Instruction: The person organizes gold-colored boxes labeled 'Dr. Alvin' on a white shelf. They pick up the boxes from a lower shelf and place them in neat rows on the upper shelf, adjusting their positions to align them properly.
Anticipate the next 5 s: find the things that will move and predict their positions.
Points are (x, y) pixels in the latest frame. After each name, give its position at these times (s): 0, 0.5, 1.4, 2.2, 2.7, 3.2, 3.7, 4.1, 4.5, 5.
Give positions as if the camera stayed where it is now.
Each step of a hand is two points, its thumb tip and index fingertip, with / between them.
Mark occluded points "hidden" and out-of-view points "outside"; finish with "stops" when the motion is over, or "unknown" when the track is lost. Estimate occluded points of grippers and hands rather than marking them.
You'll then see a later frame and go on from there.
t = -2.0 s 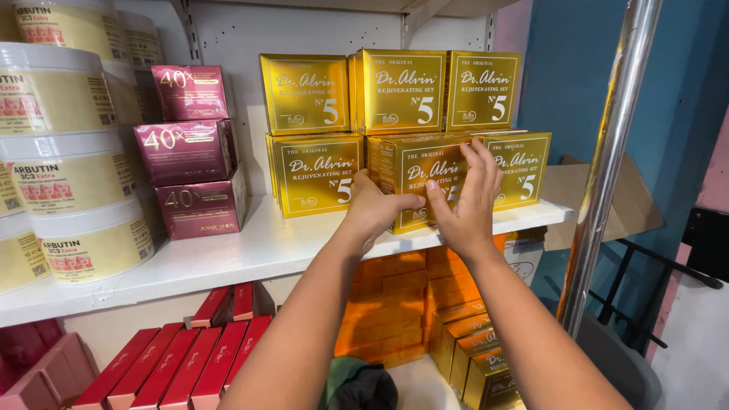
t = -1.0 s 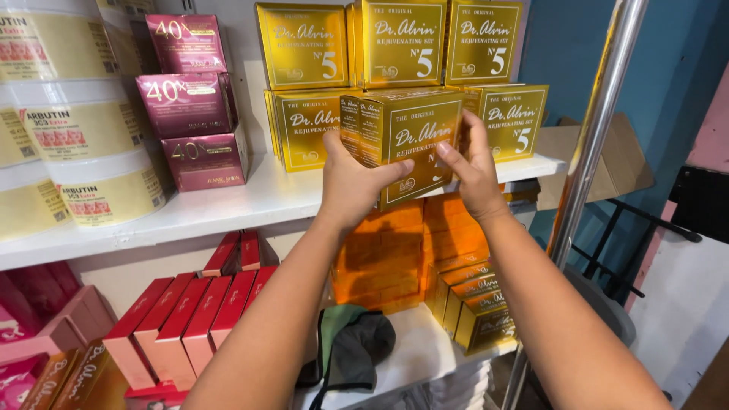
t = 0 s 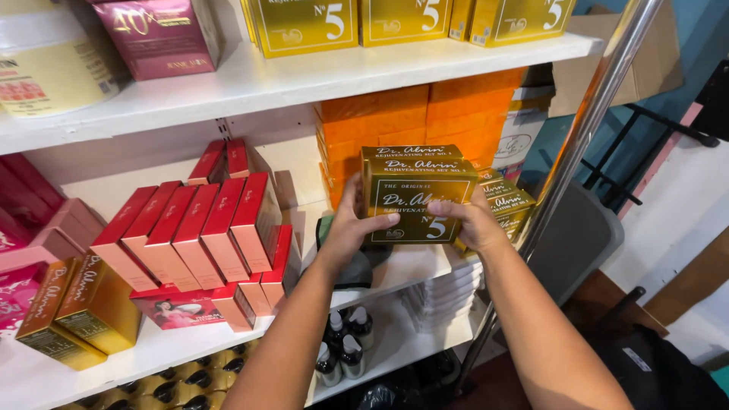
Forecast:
pair of gold Dr. Alvin boxes: (417, 197) (398, 223) (389, 227) (402, 217) (436, 140) stops
pair of gold Dr. Alvin boxes: (522, 16) (522, 16) (522, 16) (522, 16) (522, 16) (522, 16) outside outside stops
green and gray cloth: (351, 256) (327, 253) (320, 271) stops
left hand: (395, 219)/(376, 172) (373, 276)/(357, 246) (379, 248)/(350, 213) (397, 242)/(360, 203) (452, 94)/(429, 37) outside outside outside outside outside
right hand: (434, 208)/(434, 178) (410, 236)/(421, 191) (400, 236)/(419, 196) (422, 231)/(412, 200) (477, 115)/(490, 74) outside outside outside outside outside

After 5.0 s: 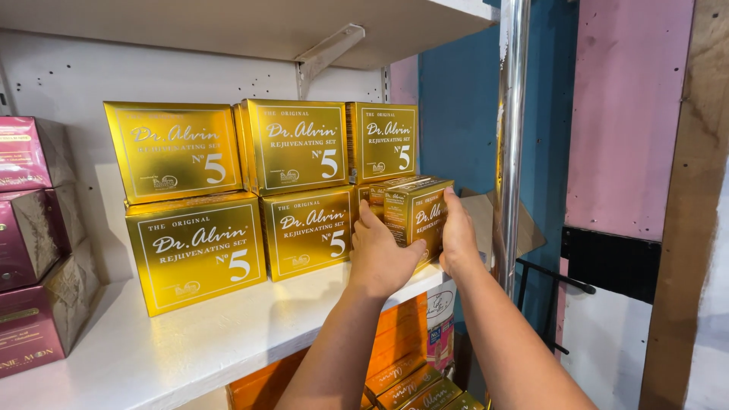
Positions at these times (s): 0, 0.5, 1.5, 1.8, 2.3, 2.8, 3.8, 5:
pair of gold Dr. Alvin boxes: (417, 219) (418, 227) (415, 229) (399, 230) (333, 240) (348, 249) (390, 248) (443, 405)
gold Dr. Alvin box: (386, 142) (386, 142) (424, 139) (440, 128) (407, 227) (391, 254) (423, 276) outside
left hand: (424, 244)/(357, 202) (428, 239)/(357, 210) (427, 229)/(348, 196) (404, 233)/(328, 194) (340, 239)/(302, 200) (388, 267)/(297, 225) (410, 290)/(305, 235) outside
right hand: (452, 189)/(435, 190) (454, 190)/(441, 207) (442, 157)/(469, 132) (489, 124)/(501, 97) (458, 198)/(438, 193) (424, 220)/(419, 198) (460, 262)/(428, 243) (498, 409)/(476, 385)

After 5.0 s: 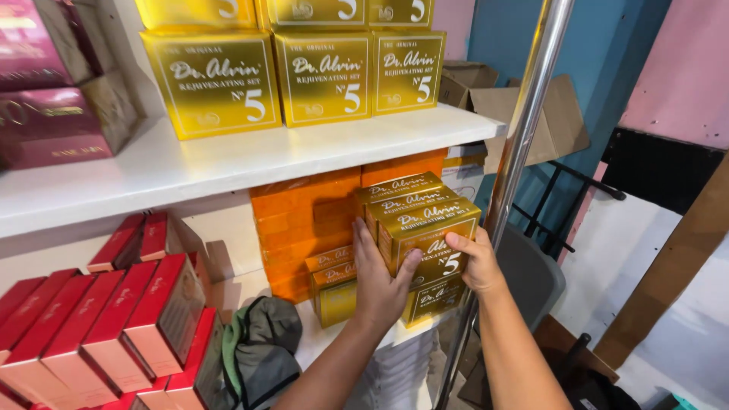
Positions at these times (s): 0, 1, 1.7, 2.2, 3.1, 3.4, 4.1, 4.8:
pair of gold Dr. Alvin boxes: (408, 225) (399, 229) (398, 222) (372, 218) stops
gold Dr. Alvin box: (433, 245) (419, 243) (418, 239) (390, 239) stops
pair of gold Dr. Alvin boxes: (314, 10) (314, 10) (314, 10) (314, 10) (314, 10) (314, 10) (314, 10) outside
left hand: (417, 252)/(360, 220) (410, 253)/(354, 225) (410, 258)/(359, 225) (413, 280)/(372, 233) (258, 110)/outside (248, 58)/outside (269, 21)/outside (261, 10)/outside
right hand: (451, 235)/(441, 221) (436, 234)/(429, 214) (437, 215)/(453, 209) (430, 232)/(459, 207) (292, 72)/outside (264, 74)/outside (275, 32)/outside outside

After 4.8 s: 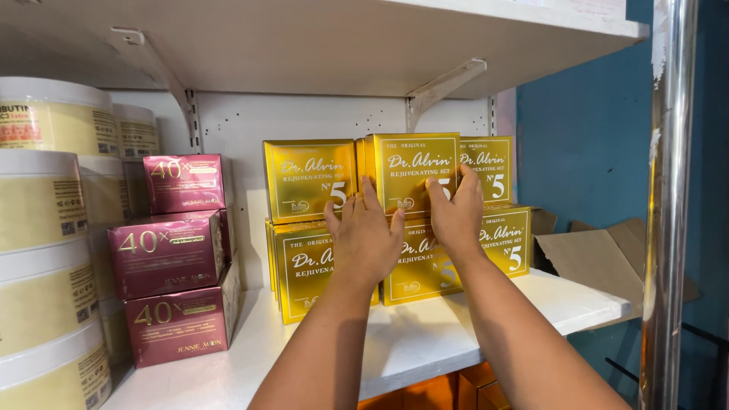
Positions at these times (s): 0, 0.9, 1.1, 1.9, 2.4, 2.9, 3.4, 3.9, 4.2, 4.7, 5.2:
pair of gold Dr. Alvin boxes: (413, 173) (413, 173) (412, 173) (407, 170) (408, 170) (412, 157) (419, 211) (494, 303) (546, 396) outside outside
left hand: (400, 212)/(361, 179) (399, 218)/(358, 186) (398, 218)/(358, 190) (408, 206)/(346, 179) (413, 202)/(360, 184) (420, 186)/(357, 157) (417, 259)/(353, 206) (510, 389)/(397, 280) outside/(424, 365) outside outside
right hand: (431, 181)/(460, 166) (426, 181)/(458, 168) (424, 184)/(457, 169) (423, 184)/(459, 161) (429, 181)/(454, 160) (444, 172)/(464, 144) (456, 226)/(448, 196) (548, 326)/(531, 275) outside/(584, 352) outside outside

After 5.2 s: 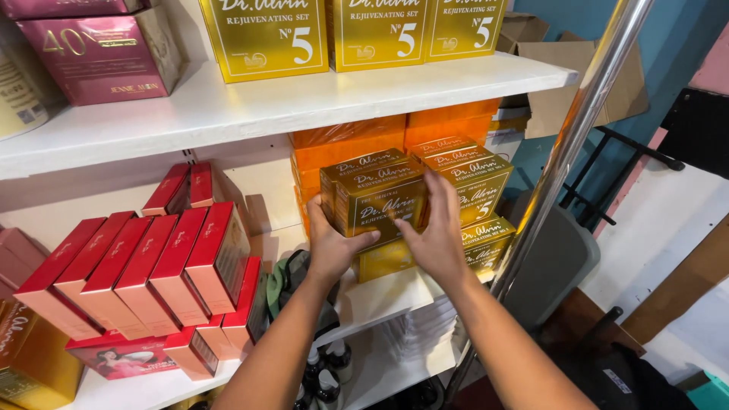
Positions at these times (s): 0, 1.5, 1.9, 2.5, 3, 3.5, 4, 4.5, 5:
pair of gold Dr. Alvin boxes: (376, 199) (386, 201) (385, 196) (391, 195) stops
left hand: (376, 234)/(332, 195) (379, 220)/(328, 194) (379, 221)/(331, 185) (351, 131)/(302, 50) (364, 26)/outside outside outside outside outside
right hand: (398, 220)/(429, 171) (384, 228)/(407, 192) (383, 228)/(404, 190) (383, 139)/(422, 78) outside outside outside outside outside

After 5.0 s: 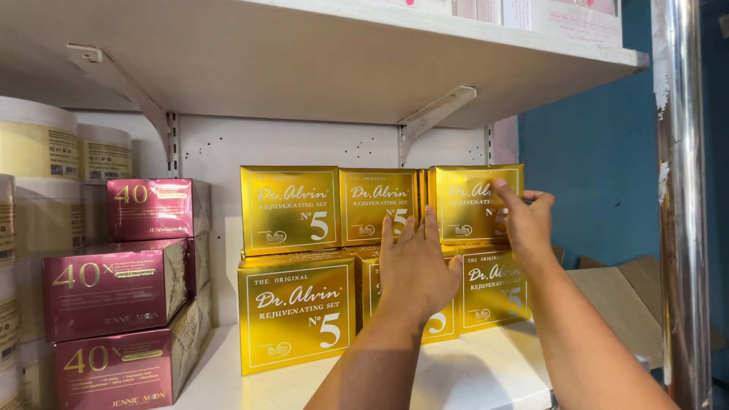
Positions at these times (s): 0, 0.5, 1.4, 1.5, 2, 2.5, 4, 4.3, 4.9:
gold Dr. Alvin box: (480, 204) (483, 191) (321, 324) (317, 329) (304, 314) (304, 318) (303, 332) (291, 345) outside
gold Dr. Alvin box: (297, 314) (297, 314) (297, 314) (297, 314) (305, 298) (304, 301) (251, 308) (244, 316) outside
left hand: (458, 259)/(423, 208) (457, 226)/(394, 183) (274, 331)/(229, 338) (274, 343)/(232, 344) (263, 375)/(219, 332) (278, 381)/(229, 327) (281, 398)/(199, 334) outside/(150, 403) outside
right hand: (500, 181)/(523, 191) (534, 174)/(512, 172) (371, 278)/(359, 299) (362, 287)/(351, 304) (310, 370)/(360, 302) (309, 372)/(359, 311) (318, 395)/(340, 357) outside/(323, 383) outside

